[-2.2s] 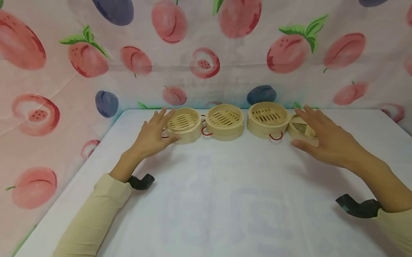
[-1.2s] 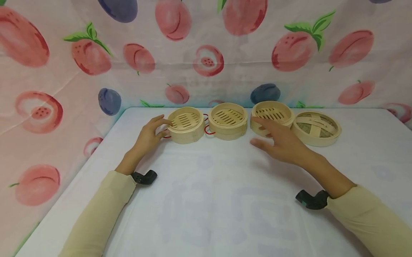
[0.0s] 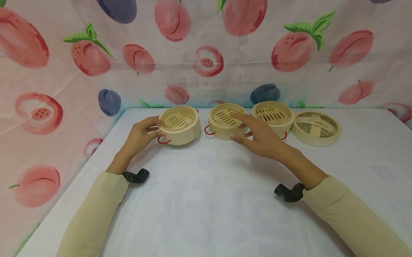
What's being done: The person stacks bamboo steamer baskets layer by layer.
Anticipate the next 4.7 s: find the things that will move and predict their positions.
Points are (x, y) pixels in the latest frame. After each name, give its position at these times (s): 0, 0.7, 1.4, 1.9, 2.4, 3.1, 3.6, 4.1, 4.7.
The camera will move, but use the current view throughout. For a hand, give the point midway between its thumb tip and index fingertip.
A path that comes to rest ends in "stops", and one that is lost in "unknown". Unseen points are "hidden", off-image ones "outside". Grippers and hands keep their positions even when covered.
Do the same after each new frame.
bamboo steamer basket with red handles: (180, 125) (190, 124) (205, 132) (218, 142) (228, 154) (238, 151) (238, 155) (238, 158) (239, 160)
left hand: (165, 130) (173, 129) (186, 136) (196, 146) (204, 152) (216, 154) (218, 156) (218, 159) (218, 162)
right hand: (231, 127) (221, 126) (225, 129) (239, 141) (252, 157) (256, 162) (256, 166) stops

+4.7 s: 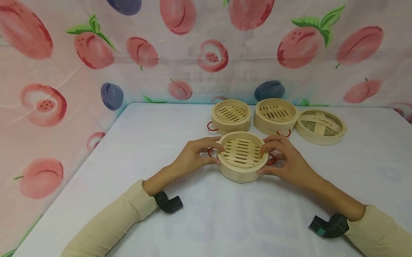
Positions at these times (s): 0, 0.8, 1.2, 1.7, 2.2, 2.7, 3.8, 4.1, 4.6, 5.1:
left hand: (222, 157) (222, 157) (222, 157) (220, 152) (212, 127) (214, 119) (221, 120) stops
right hand: (262, 163) (263, 161) (262, 152) stops

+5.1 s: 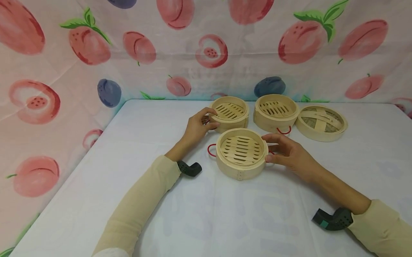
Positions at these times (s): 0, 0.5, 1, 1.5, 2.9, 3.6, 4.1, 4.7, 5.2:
bamboo steamer basket with red handles: (230, 114) (226, 113) (225, 107) (229, 105) (236, 125) (238, 129) (240, 132) (244, 137) (244, 138)
left hand: (219, 119) (216, 117) (215, 112) (216, 110) (218, 127) (219, 131) (220, 132) (222, 136) (222, 137)
right hand: (265, 147) (265, 148) (265, 148) (265, 147) (265, 147) (266, 146) (270, 139) stops

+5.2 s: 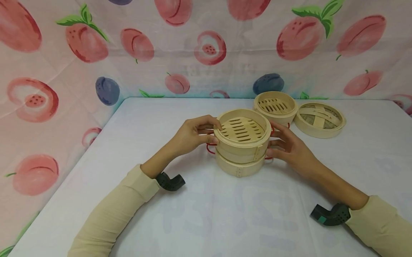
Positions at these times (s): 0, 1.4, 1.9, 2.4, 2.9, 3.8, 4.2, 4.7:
left hand: (221, 135) (223, 141) (222, 142) (222, 147) (222, 146) (221, 143) (220, 142) (223, 146)

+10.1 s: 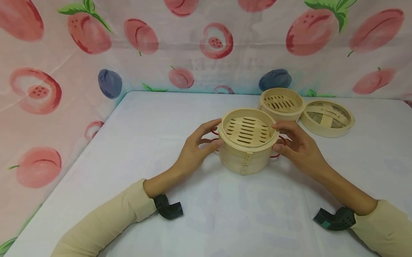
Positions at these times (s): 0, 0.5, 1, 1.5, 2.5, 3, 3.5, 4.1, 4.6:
bamboo steamer basket with red handles: (282, 106) (282, 106) (282, 106) (282, 106) (282, 107) (282, 107) (282, 111) (283, 112) (288, 99)
right hand: (274, 137) (275, 135) (275, 135) (293, 114) (288, 113) (285, 116) (287, 120) (291, 118) (301, 106)

